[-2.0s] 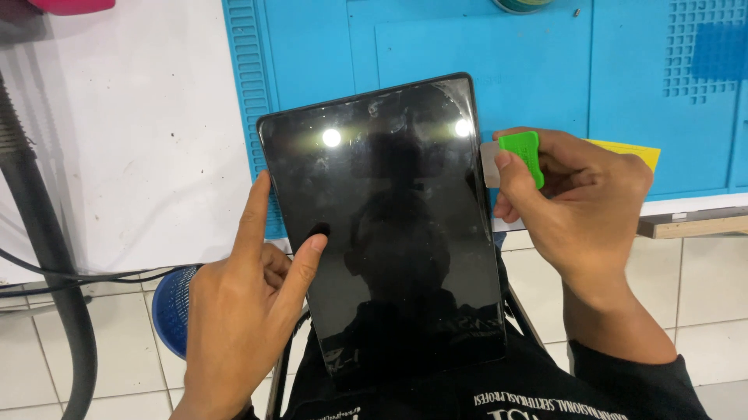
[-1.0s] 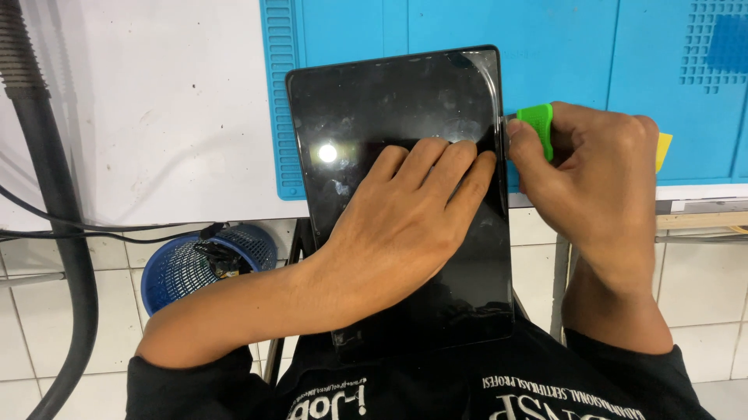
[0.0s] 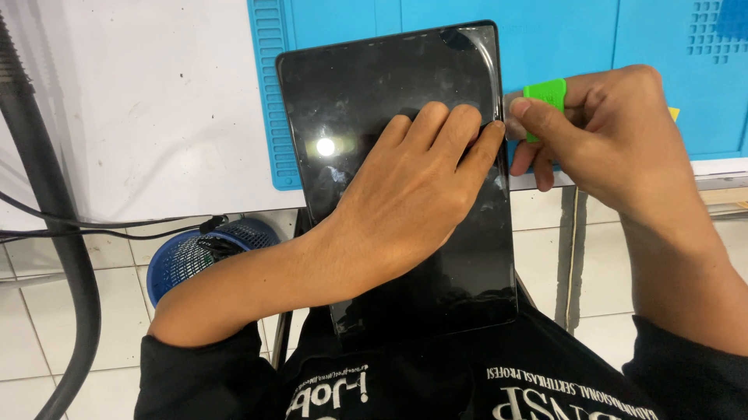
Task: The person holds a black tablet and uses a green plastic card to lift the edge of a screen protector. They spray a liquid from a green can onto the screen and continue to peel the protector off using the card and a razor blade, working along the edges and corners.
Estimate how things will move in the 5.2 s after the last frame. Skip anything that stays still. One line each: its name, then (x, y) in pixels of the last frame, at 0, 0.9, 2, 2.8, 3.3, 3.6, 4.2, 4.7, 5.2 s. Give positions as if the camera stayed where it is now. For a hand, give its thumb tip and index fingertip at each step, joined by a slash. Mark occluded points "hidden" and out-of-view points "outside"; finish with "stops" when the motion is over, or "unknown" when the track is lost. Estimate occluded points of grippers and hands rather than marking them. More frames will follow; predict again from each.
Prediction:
black tablet: (403, 181) (404, 179) (406, 178) (419, 207) (422, 200) (418, 193) (422, 188) (409, 184) (406, 186)
green pry tool with metal blade: (536, 107) (537, 107) (539, 108) (579, 51) stops
razor blade: hidden hidden hidden hidden hidden hidden outside (579, 58) (553, 61)
left hand: (459, 150)/(490, 120) (462, 154)/(501, 116) (462, 154)/(502, 115) (446, 182)/(493, 135) (454, 176)/(493, 131) (454, 174)/(490, 127) (455, 174)/(489, 132) (440, 161)/(479, 129) (441, 148)/(467, 132)
right hand: (511, 104)/(518, 147) (512, 104)/(532, 156) (514, 106)/(528, 172) unknown

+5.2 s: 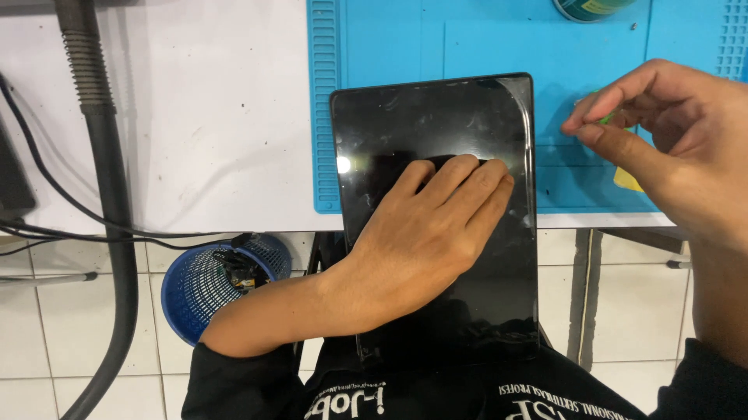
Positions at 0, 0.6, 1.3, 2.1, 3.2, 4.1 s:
razor blade: (581, 117) (579, 133) (553, 148) (549, 147) (543, 139) (544, 140)
right hand: (577, 125)/(592, 117) (576, 127)/(579, 134) (542, 136)/(562, 168) (536, 134)/(562, 175) (554, 145)/(573, 175) (537, 139)/(563, 175)

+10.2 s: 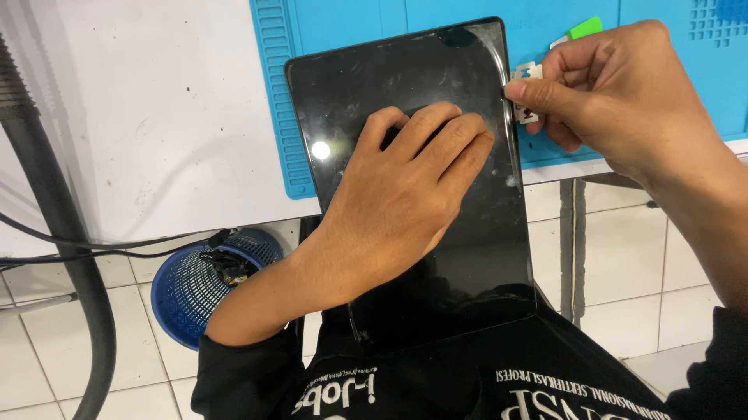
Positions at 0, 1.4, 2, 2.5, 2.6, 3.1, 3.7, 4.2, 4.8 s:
yellow plastic card: hidden (643, 108) (608, 53) (568, 46) (564, 49) (562, 49) (559, 55) stops
left hand: (441, 153)/(480, 134) (480, 146)/(523, 89) (470, 149)/(513, 87) (472, 153)/(512, 90) (472, 154)/(512, 90) stops
right hand: (503, 87)/(551, 124) (625, 131)/(633, 77) (586, 34)/(604, 11) (520, 39)/(535, 17) (519, 42)/(534, 23) (513, 43)/(532, 37) (513, 49)/(532, 40) (511, 52)/(528, 46) (508, 52)/(522, 41)

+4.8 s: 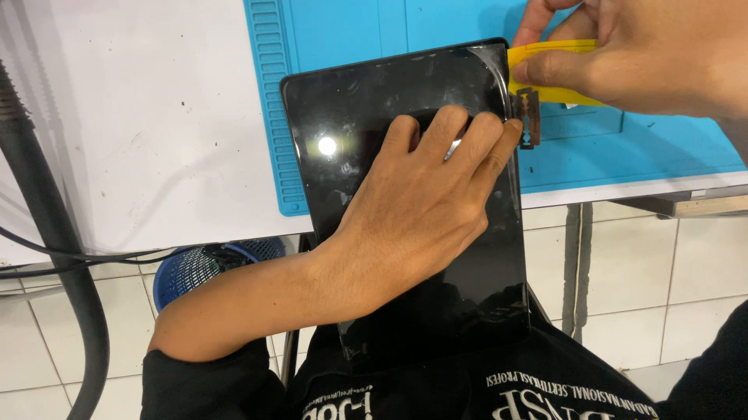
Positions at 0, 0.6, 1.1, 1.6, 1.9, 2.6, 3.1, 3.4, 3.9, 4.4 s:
black tablet: (415, 202) (414, 201) (420, 195) (418, 194) (418, 196) (321, 126) (330, 78) (244, 34) (284, 27) (279, 37)
razor blade: (527, 118) (527, 118) (527, 118) (525, 99) (531, 102) (670, 112) (602, 141) (558, 115) (493, 118) (491, 123)
yellow plastic card: (561, 71) (589, 20) (619, 41) (656, 68) stops
left hand: (464, 173)/(509, 115) (468, 181)/(509, 117) (468, 180)/(512, 121) (363, 241)/(357, 237) (370, 278)/(366, 234) (280, 252)/(250, 191) (269, 183)/(236, 134) (256, 152)/(176, 103) (270, 124)/(193, 76) (270, 128)/(194, 83)
right hand: (513, 68)/(528, 56) (562, 55)/(615, 39) unknown

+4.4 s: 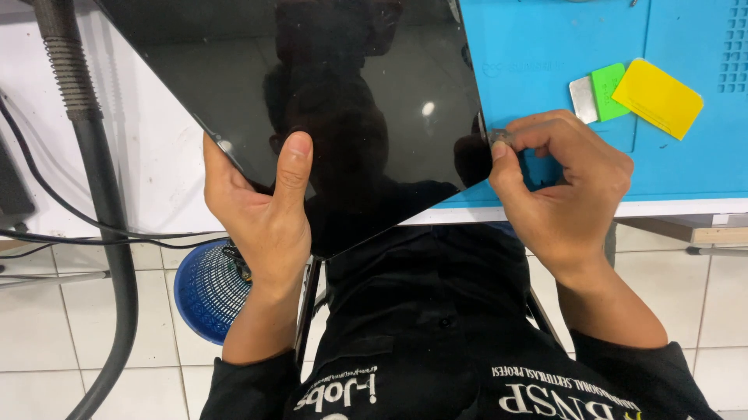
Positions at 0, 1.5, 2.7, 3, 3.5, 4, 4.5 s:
black tablet: (316, 56) (308, 65) (314, 79) stops
razor blade: (500, 140) (493, 126) (498, 121) (501, 120) (493, 119) (501, 114) (499, 113)
right hand: (503, 142)/(508, 157) (501, 122)/(504, 153) (496, 124)/(512, 155) (493, 122)/(518, 148) stops

